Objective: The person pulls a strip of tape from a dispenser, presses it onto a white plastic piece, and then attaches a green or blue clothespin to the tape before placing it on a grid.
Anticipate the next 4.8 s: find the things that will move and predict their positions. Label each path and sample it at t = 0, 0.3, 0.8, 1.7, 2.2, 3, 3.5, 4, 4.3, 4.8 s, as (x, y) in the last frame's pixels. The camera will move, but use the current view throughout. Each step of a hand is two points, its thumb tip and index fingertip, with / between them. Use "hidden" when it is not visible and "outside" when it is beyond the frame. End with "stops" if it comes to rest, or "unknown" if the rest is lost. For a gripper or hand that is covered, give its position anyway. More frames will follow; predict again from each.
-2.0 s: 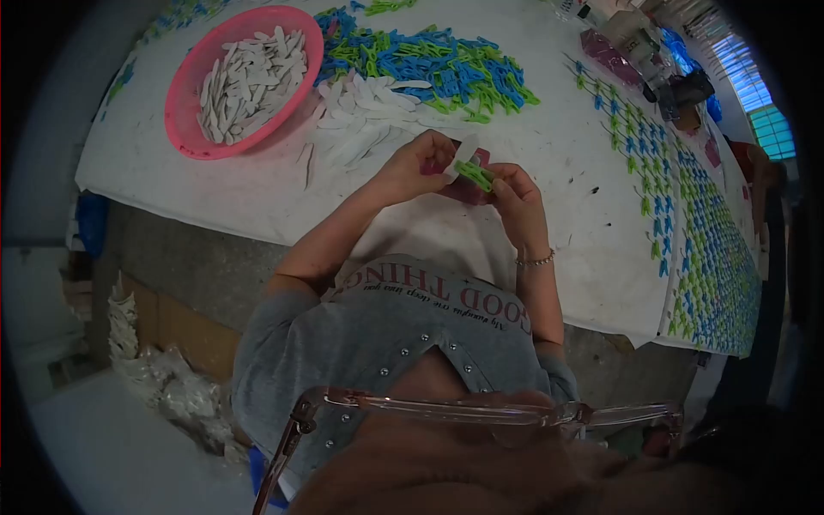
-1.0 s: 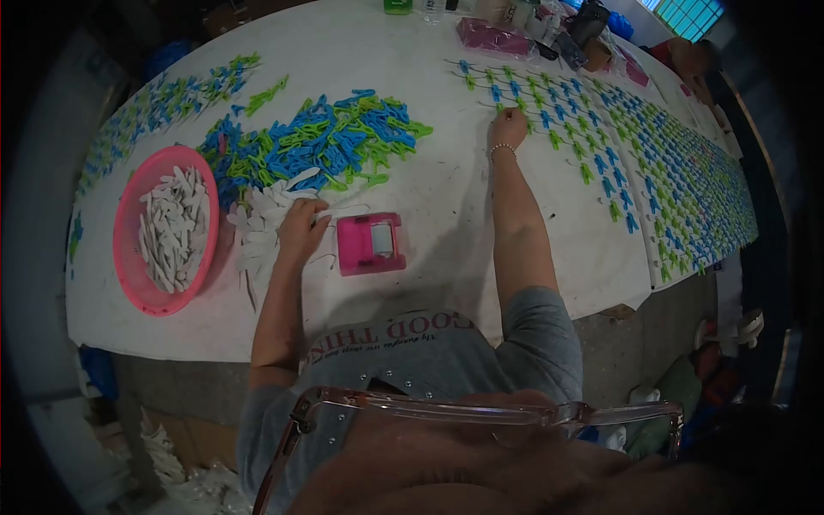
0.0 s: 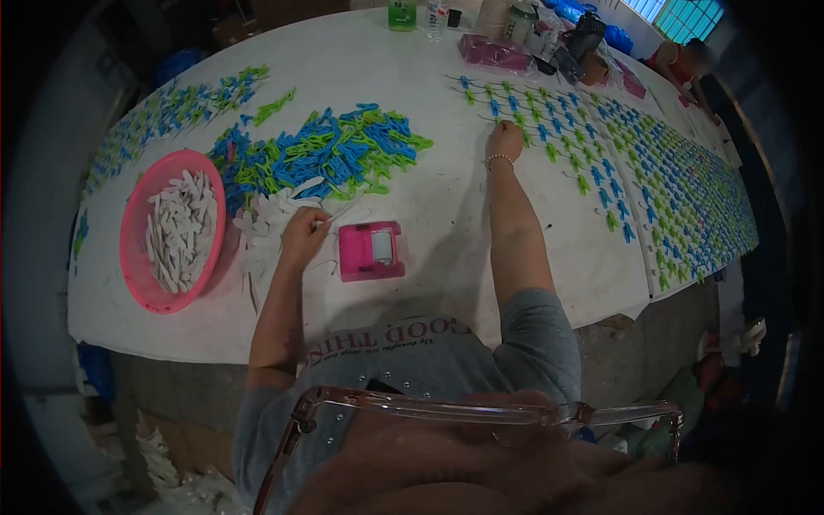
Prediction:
white plastic strip: (340, 212) (341, 211) (318, 208) (337, 278) (363, 268) (331, 268) (362, 276) (343, 242) (317, 261) (316, 270)
left hand: (328, 225)/(325, 221) (327, 224)/(324, 220) (304, 190)/(308, 184) (347, 246)/(345, 240) (378, 256)/(374, 250) (353, 241)/(353, 220) (372, 261)/(371, 247) (365, 249)/(356, 230) (346, 262)/(334, 243) (356, 266)/(345, 242)
right hand: (501, 126)/(502, 125) (500, 125)/(502, 123) (417, 174)/(417, 166) (388, 253)/(380, 246) (408, 233)/(401, 221) (382, 253)/(379, 238) (413, 251)/(404, 238) (399, 208)/(382, 195) (372, 192)/(367, 187) (412, 224)/(409, 203)

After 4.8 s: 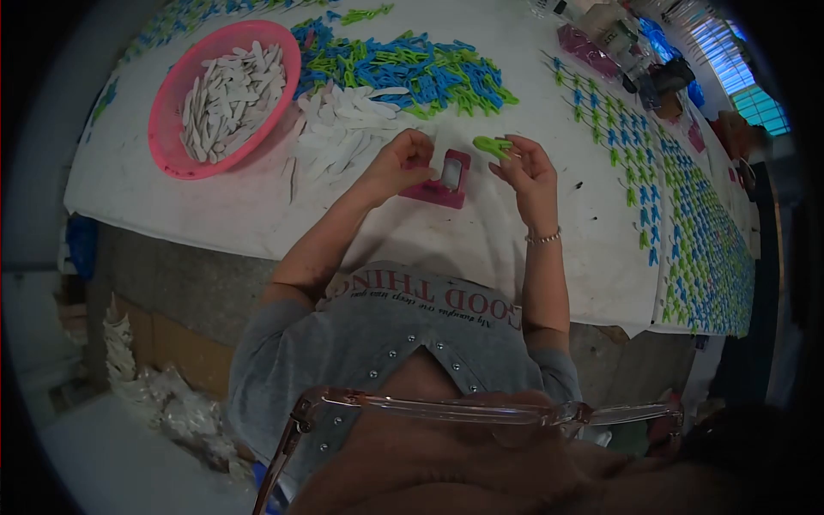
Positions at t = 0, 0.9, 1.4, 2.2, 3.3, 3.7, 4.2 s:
green clothespin: (492, 147) (468, 178) (544, 104) (562, 89) stops
white plastic strip: (439, 152) (460, 159) (533, 96) (556, 82) stops
white plastic strip: hidden hidden hidden (415, 134) (413, 113) (444, 136) (447, 154)
left hand: (433, 177)/(431, 151) (442, 184)/(443, 157) (391, 136)/(388, 119) (393, 134)/(390, 117) (394, 121)/(388, 117) (415, 124)/(417, 114) (436, 136)/(440, 129)
right hand: (506, 158)/(508, 139) (490, 176)/(483, 175) (545, 110)/(545, 111) (560, 94)/(563, 95) (504, 152)/(502, 150) (472, 141)/(461, 137) (459, 167)/(459, 156)

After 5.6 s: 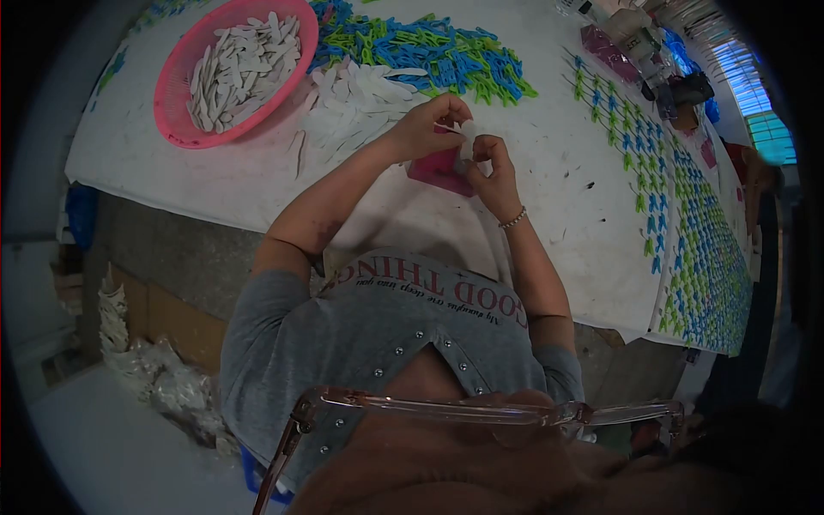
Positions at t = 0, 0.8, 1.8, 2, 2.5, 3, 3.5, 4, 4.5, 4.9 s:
green clothespin: hidden hidden (510, 138) (505, 165) (483, 168) (590, 185) (628, 184) (629, 182) (613, 159) (613, 159)
white plastic strip: (466, 139) (506, 165) (453, 143) (465, 146) (474, 151) (580, 173) (623, 175) (624, 173) hidden hidden
white plastic strip: hidden hidden hidden hidden hidden hidden hidden hidden (413, 73) (444, 126)
left hand: (460, 138)/(464, 117) (475, 171)/(479, 158) (442, 159)/(443, 132) (453, 169)/(455, 141) (457, 179)/(459, 149) (400, 119)/(402, 97) (397, 116)/(399, 105) (394, 110)/(395, 104) (399, 73)/(400, 66) (444, 89)/(455, 92)
right hand: (469, 165)/(474, 142) (520, 167)/(518, 141) (518, 151)/(520, 137) (518, 178)/(518, 162) (498, 181)/(498, 165) (595, 192)/(594, 192) (630, 189)/(629, 190) (629, 186)/(631, 187) (583, 145)/(586, 144) (459, 146)/(458, 132)

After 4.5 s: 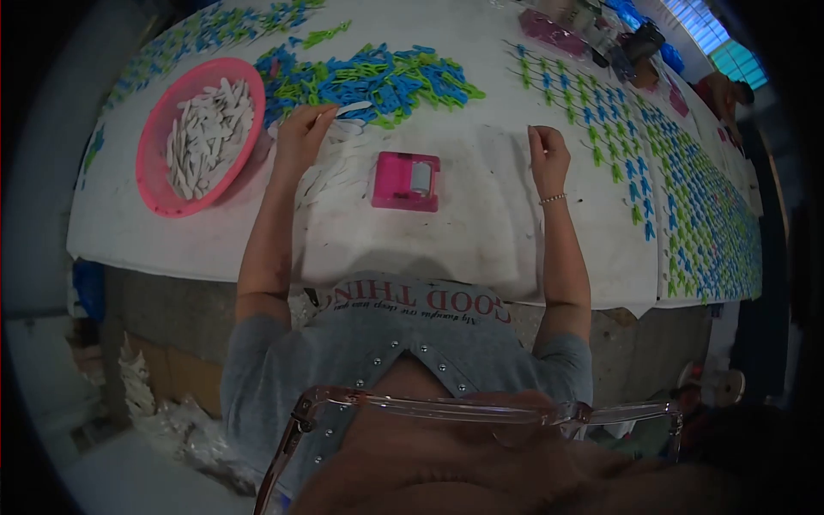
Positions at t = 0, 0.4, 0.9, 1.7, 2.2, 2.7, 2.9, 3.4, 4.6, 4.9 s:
green clothespin: hidden hidden hidden hidden hidden hidden hidden hidden (443, 172) (429, 185)
white plastic strip: (348, 109) (386, 151) (403, 163) (437, 160) (419, 159) (424, 182) (432, 181) (451, 162) (405, 158) (414, 168)
left hand: (334, 113)/(336, 106) (376, 118)/(389, 117) (394, 143)/(397, 140) (422, 181)/(418, 176) (409, 157)/(409, 138) (402, 183)/(403, 168) (409, 186)/(412, 171) (432, 184)/(433, 168) (396, 188)/(391, 160) (401, 195)/(397, 170)
right hand: (532, 130)/(536, 128) (403, 167)/(399, 153) (419, 174)/(416, 163) (446, 163)/(446, 141) (425, 178)/(427, 153) (441, 190)/(435, 172) (452, 188)/(443, 169) (467, 165)/(457, 140) (459, 179)/(459, 163) (448, 194)/(448, 181)

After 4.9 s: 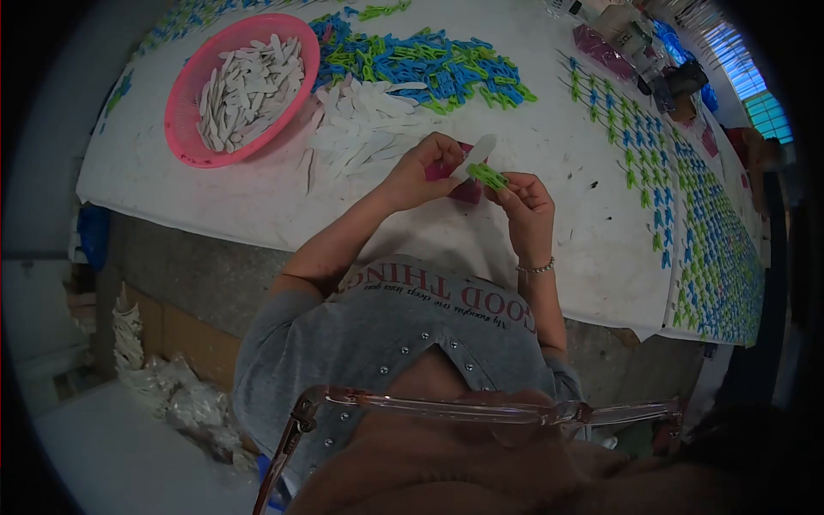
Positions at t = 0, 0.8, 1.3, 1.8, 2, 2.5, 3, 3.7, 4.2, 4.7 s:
green clothespin: (487, 176) (587, 161) (616, 155) stops
white plastic strip: (474, 157) (573, 150) (608, 146) stops
white plastic strip: hidden hidden hidden hidden hidden (410, 113) (457, 145) (460, 156) (492, 167) (482, 149)
left hand: (455, 181)/(457, 156) (395, 140)/(392, 114) (387, 137)/(386, 125) (393, 145)/(390, 129) (386, 143)/(385, 133) (400, 117)/(402, 116) (432, 131)/(435, 124) (443, 140)/(445, 134) (465, 169)/(462, 165) (464, 162)/(464, 149)
right hand: (503, 189)/(503, 176) (587, 167)/(586, 167) (617, 161)/(617, 162) (617, 160)/(623, 161) (606, 167)/(612, 168) (533, 145)/(534, 139) (482, 159)/(480, 157) (475, 169)/(471, 157) (511, 171)/(508, 161) (476, 167)/(485, 147)

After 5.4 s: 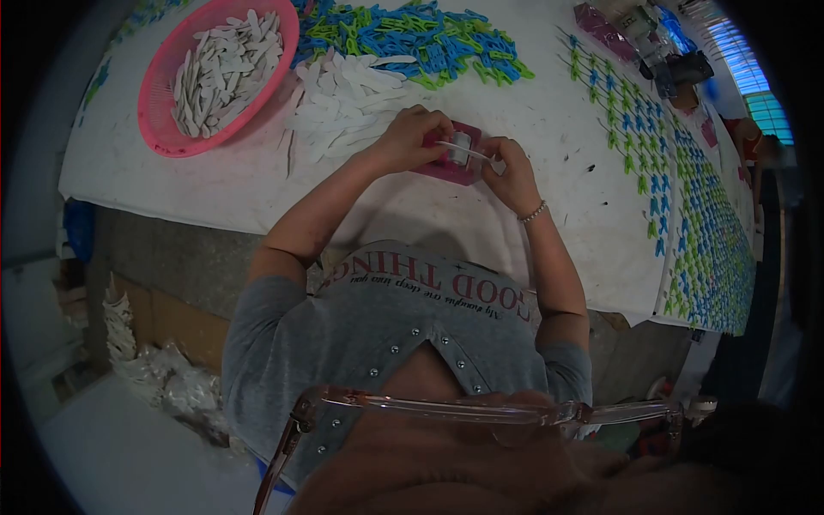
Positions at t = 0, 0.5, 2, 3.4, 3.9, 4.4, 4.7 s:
green clothespin: hidden hidden (481, 145) (601, 116) stops
white plastic strip: (470, 152) (494, 137) (468, 130) (592, 106) (598, 111) stops
left hand: (443, 149)/(446, 135) (472, 152)/(473, 135) (449, 156)/(455, 128) (421, 105)/(416, 89) (417, 101)/(412, 86) (413, 103)/(407, 84) (407, 87)/(401, 72)
right hand: (488, 163)/(484, 146) (512, 142)/(512, 116) (490, 161)/(503, 144) (599, 114)/(610, 117) outside outside (500, 66)/(507, 49)

